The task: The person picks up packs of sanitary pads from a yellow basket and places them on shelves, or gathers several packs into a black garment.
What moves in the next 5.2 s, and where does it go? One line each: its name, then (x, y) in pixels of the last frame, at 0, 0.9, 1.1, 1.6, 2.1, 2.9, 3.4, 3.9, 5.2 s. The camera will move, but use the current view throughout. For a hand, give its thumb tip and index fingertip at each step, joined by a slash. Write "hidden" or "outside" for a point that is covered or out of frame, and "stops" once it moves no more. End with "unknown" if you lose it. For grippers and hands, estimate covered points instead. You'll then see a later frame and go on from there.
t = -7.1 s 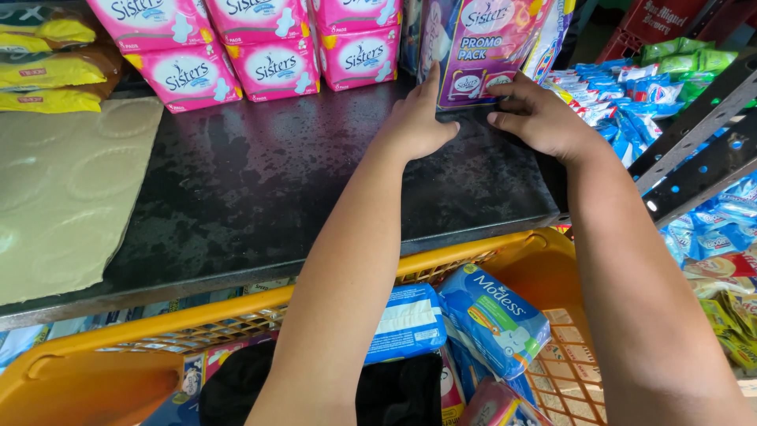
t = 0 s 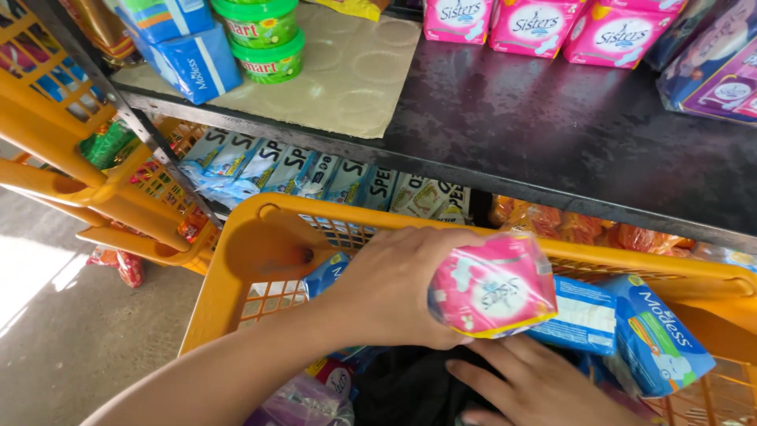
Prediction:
pink and purple Sisters promo pack with yellow label: (494, 286) (504, 287) (485, 315) (475, 307) (477, 304) (485, 296) (449, 278) (479, 288) (471, 291)
black cloth: (420, 388) (639, 292) (609, 312) (605, 310) (605, 320) (620, 330) (582, 328) (613, 323) (625, 335)
left hand: (466, 332)/(484, 235) (500, 337)/(497, 234) (491, 342)/(490, 239) (447, 309)/(374, 303) (417, 317)/(389, 315) (432, 312)/(404, 311) (414, 300)/(398, 298) (431, 279)/(410, 273) (443, 336)/(454, 250)
right hand: (458, 415)/(444, 358) (554, 354)/(587, 322) (507, 321)/(517, 279) (533, 306)/(535, 261) (528, 312)/(538, 243) (532, 316)/(513, 264) (493, 357)/(454, 323) (548, 307)/(526, 268) (539, 321)/(528, 270)

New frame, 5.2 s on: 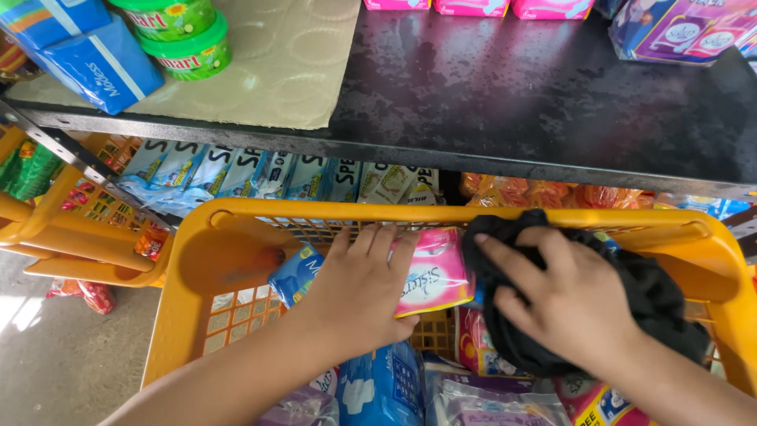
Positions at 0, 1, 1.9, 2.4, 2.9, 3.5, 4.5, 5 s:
pink and purple Sisters promo pack with yellow label: (432, 272) (372, 210) (404, 203) (447, 139) (433, 179) (431, 187) (438, 191) (449, 159)
black cloth: (580, 293) (482, 272) (559, 235) (499, 257) (583, 236) (582, 234) (553, 258) (564, 240)
left hand: (411, 320)/(410, 233) (347, 220)/(312, 136) (369, 194)/(361, 168) (340, 169)/(363, 180) (395, 222)/(331, 158) (410, 267)/(350, 147) (297, 150)/(271, 106) (389, 255)/(296, 147)
right hand: (500, 292)/(484, 243) (457, 303)/(468, 200) (460, 195)/(475, 131) (355, 284)/(344, 245) (517, 211)/(523, 138) (498, 177)/(507, 120) (582, 125)/(580, 97) (656, 127)/(655, 105)

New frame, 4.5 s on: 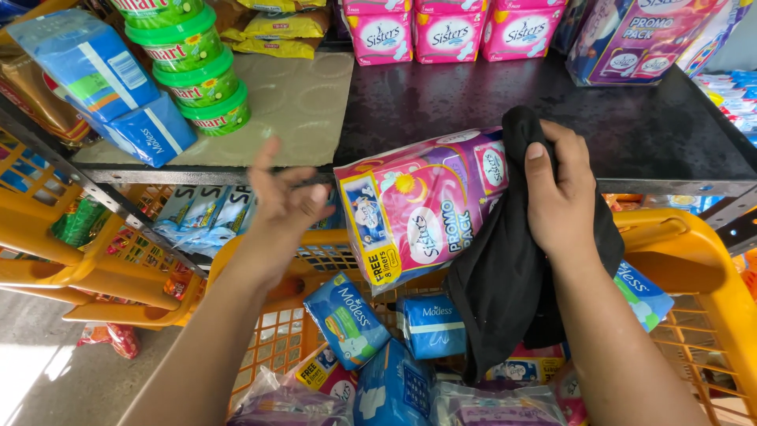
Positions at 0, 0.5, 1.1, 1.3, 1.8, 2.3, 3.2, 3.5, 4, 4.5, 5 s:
pink and purple Sisters promo pack with yellow label: (426, 207) (425, 178) (397, 232) (439, 212) (439, 215) (413, 202) (412, 198) (411, 232) (416, 239) (418, 242) (401, 207)
black cloth: (526, 254) (533, 238) (495, 245) (516, 239) (515, 246) (510, 254) (494, 276) (517, 275) (504, 268) (507, 270) (486, 283)
left hand: (309, 181)/(287, 150) (386, 258)/(309, 178) (401, 270)/(377, 208) (404, 271)/(377, 203) (401, 268)/(382, 222) (346, 237)/(356, 186) (380, 240)/(357, 178) (393, 255)/(363, 183) (404, 277)/(385, 199) (399, 282)/(378, 191) (414, 296)/(387, 195)
right hand: (533, 145)/(529, 123) (587, 141)/(584, 125) (427, 236)/(432, 184) (503, 181)/(519, 143) (503, 180)/(518, 143) (490, 191)/(502, 152) (401, 265)/(411, 220) (465, 197)/(481, 161) (469, 198)/(482, 161) (487, 188)/(489, 159) (381, 283)/(382, 241)

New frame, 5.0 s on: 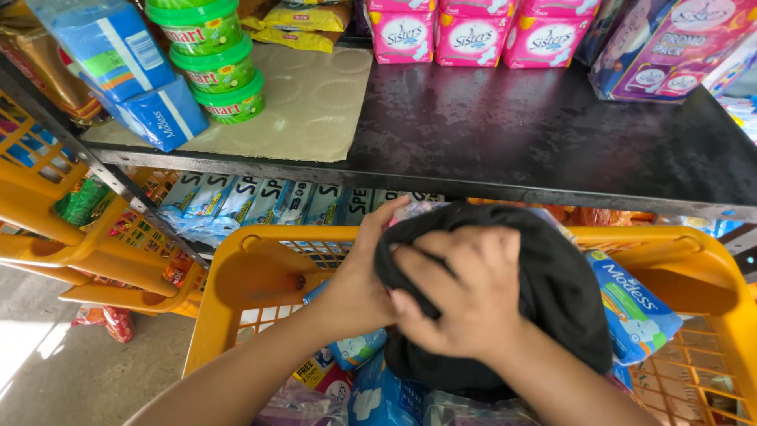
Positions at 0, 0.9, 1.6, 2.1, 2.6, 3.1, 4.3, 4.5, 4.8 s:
pink and purple Sisters promo pack with yellow label: (416, 213) (406, 270) (415, 255) (407, 262) (407, 268) (400, 281) (445, 245) (411, 258) (432, 248)
black cloth: (503, 296) (528, 285) (522, 266) (520, 269) (524, 271) (525, 280) (530, 270) (521, 268) (527, 260)
left hand: (424, 304)/(403, 201) (425, 290)/(411, 213) (422, 290)/(393, 207) (420, 298)/(395, 212) (420, 304)/(401, 217) (423, 302)/(410, 217) (415, 308)/(408, 203) (426, 303)/(406, 207) (415, 305)/(414, 206)
right hand: (395, 290)/(398, 247) (437, 265)/(448, 220) (452, 253)/(465, 212) (435, 269)/(448, 222) (433, 277)/(444, 228) (424, 288)/(433, 242) (500, 219)/(499, 178) (431, 262)/(438, 210) (476, 234)/(475, 185)

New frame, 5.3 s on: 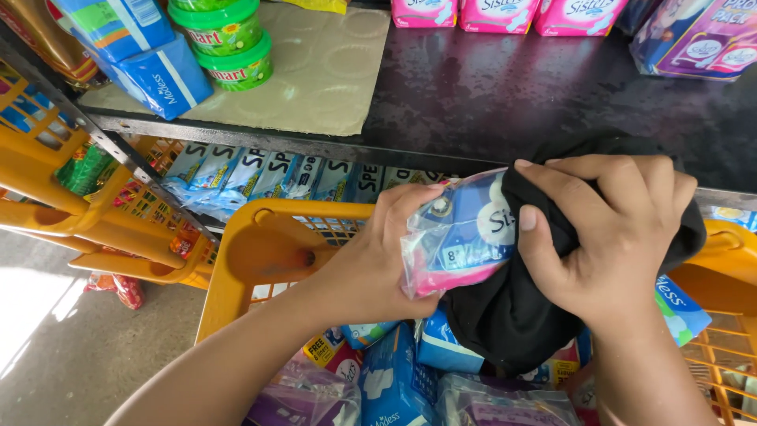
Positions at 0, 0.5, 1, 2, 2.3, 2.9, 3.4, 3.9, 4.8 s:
pink and purple Sisters promo pack with yellow label: (461, 234) (452, 244) (446, 243) (469, 229) (449, 240) (484, 232) (482, 226) (480, 232) (435, 231)
black cloth: (556, 254) (566, 259) (570, 261) (571, 263) (572, 263) (567, 264) (572, 267) (541, 278) (528, 289)
left hand: (436, 293)/(434, 186) (440, 299)/(434, 197) (437, 299)/(442, 192) (440, 298)/(424, 175) (450, 285)/(433, 192) (451, 274)/(437, 192) (438, 272)/(433, 187) (467, 298)/(458, 165) (389, 278)/(395, 177)
right hand: (518, 205)/(521, 163) (502, 227)/(507, 175) (480, 240)/(490, 183) (533, 207)/(540, 163) (504, 237)/(511, 184) (560, 195)/(562, 159) (575, 191)/(573, 159) (556, 223)/(547, 186) (591, 195)/(549, 173)

